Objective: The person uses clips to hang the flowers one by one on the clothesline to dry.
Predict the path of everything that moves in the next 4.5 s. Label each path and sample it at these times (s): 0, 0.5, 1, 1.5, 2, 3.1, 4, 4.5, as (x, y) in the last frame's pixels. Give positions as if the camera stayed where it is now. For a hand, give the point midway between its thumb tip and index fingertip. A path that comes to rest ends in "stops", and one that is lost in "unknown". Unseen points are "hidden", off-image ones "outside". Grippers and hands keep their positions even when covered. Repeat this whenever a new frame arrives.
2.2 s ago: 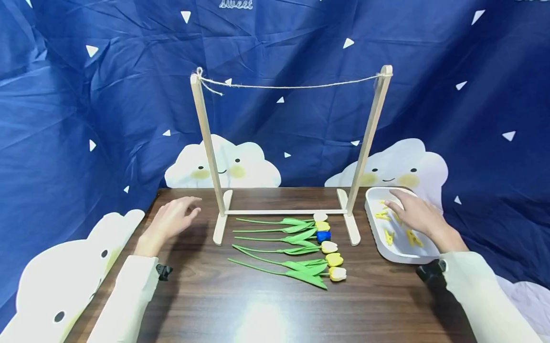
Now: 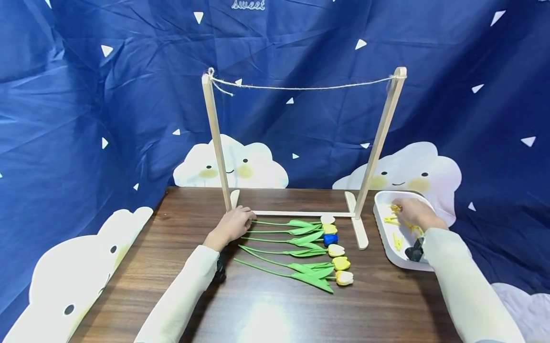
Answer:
white tulip: (295, 223) (295, 224) (296, 224) (297, 222) (298, 218) (294, 204) (287, 193) (271, 178)
yellow clip: (395, 208) (398, 211) (398, 213) (399, 210) (397, 197) (382, 167) (356, 176) (337, 173)
left hand: (258, 221) (258, 225) (262, 223) (265, 219) (268, 213) (275, 185) (277, 158) (275, 151)
right hand: (402, 209) (404, 215) (404, 217) (405, 211) (401, 197) (385, 167) (358, 175) (339, 173)

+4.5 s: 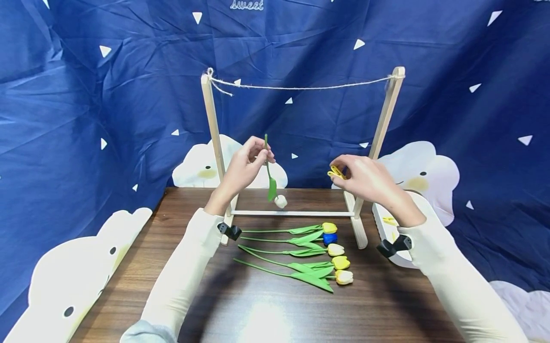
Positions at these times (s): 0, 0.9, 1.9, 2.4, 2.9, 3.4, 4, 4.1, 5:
white tulip: (271, 178) (246, 158) (243, 138) (239, 131) (237, 129) (237, 129) (238, 130) (237, 130) (236, 137)
yellow clip: (336, 172) (305, 151) (272, 90) (252, 74) (240, 78) (240, 79) (238, 80) stops
left hand: (274, 150) (261, 120) (250, 98) (242, 93) (241, 92) (241, 92) (241, 94) (241, 94) (235, 119)
right hand: (338, 172) (307, 150) (280, 85) (262, 65) (251, 69) (250, 70) (247, 72) (247, 72) (279, 70)

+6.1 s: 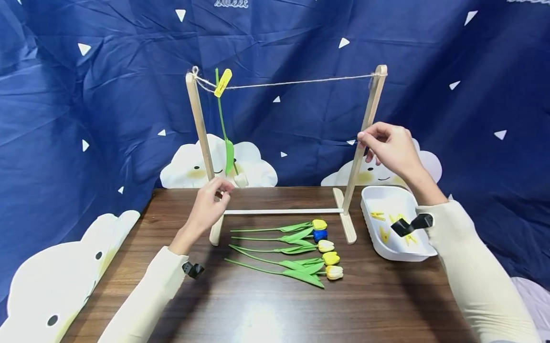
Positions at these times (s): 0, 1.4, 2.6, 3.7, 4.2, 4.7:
yellow tulip: (284, 229) (284, 229) (283, 222) (274, 211) (271, 205) (260, 190)
yellow clip: (377, 215) (377, 215) (376, 208) (377, 195) (374, 188) (370, 174)
left hand: (236, 190) (244, 231) (248, 220) (256, 193) (261, 185) (262, 177)
right hand: (365, 137) (389, 210) (387, 209) (382, 192) (377, 184) (371, 170)

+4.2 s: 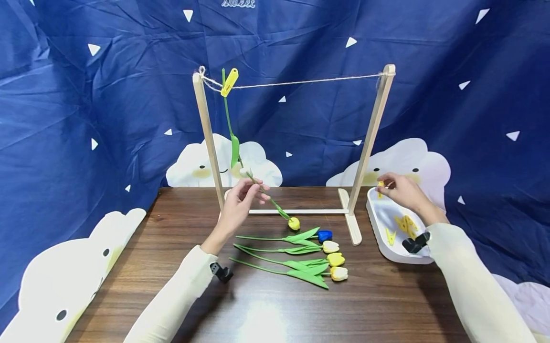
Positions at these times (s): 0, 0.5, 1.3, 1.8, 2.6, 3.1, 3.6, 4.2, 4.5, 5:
yellow tulip: (276, 205) (265, 190) (265, 169) (266, 148) (261, 130) (257, 129) (254, 130) stops
yellow clip: (381, 189) (376, 175) (363, 156) (328, 133) (276, 78) (256, 79) (253, 83) stops
left hand: (267, 185) (267, 177) (269, 151) (273, 125) (269, 105) (265, 104) (262, 104) (257, 114) (253, 129) (244, 170)
right hand: (383, 185) (378, 170) (366, 152) (334, 130) (286, 68) (266, 68) (262, 74) (273, 67) (286, 82) (329, 117)

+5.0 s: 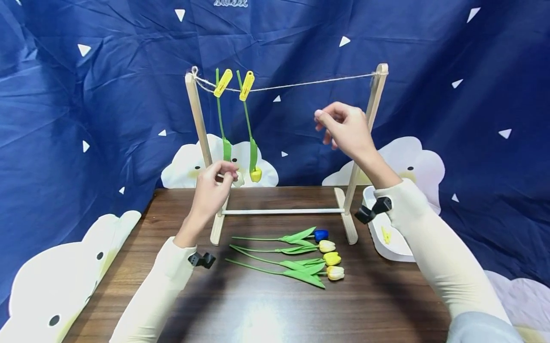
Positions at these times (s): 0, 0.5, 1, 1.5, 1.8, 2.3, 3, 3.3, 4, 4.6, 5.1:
blue tulip: (284, 238) (284, 238) (284, 238) (285, 239) (284, 239) (283, 237) (285, 235) (286, 229) (287, 218) (283, 210) (282, 194)
yellow clip: (386, 236) (386, 236) (386, 236) (386, 236) (386, 236) (389, 225) (382, 213) (378, 205) (363, 199) (348, 201) (326, 192)
left hand: (239, 171) (243, 205) (250, 229) (253, 238) (252, 241) (250, 240) (255, 234) (258, 227) (267, 208) (274, 188) (283, 171)
right hand: (323, 116) (369, 144) (392, 187) (392, 218) (390, 227) (391, 221) (385, 209) (379, 202) (364, 196) (349, 198) (328, 189)

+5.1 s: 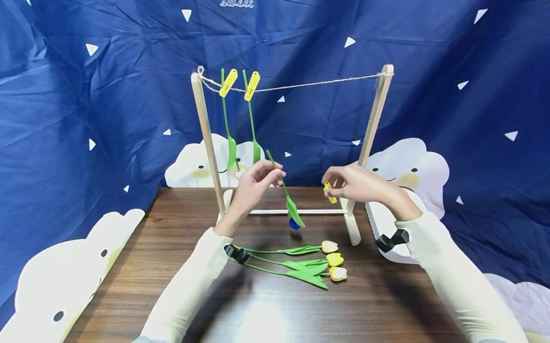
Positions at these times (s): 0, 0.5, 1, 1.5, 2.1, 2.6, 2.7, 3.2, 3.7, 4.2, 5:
blue tulip: (286, 193) (286, 173) (286, 149) (283, 134) (277, 129) stops
yellow clip: (330, 192) (315, 165) (308, 135) (297, 102) (286, 76) (276, 84) stops
left hand: (287, 171) (294, 145) (291, 117) (287, 102) (285, 96) (283, 97) (283, 97) (284, 97) (284, 100) (273, 122) (254, 178)
right hand: (332, 189) (317, 162) (312, 131) (303, 95) (297, 68) (285, 76) (284, 76) (285, 76) (285, 75) (323, 73) (387, 125)

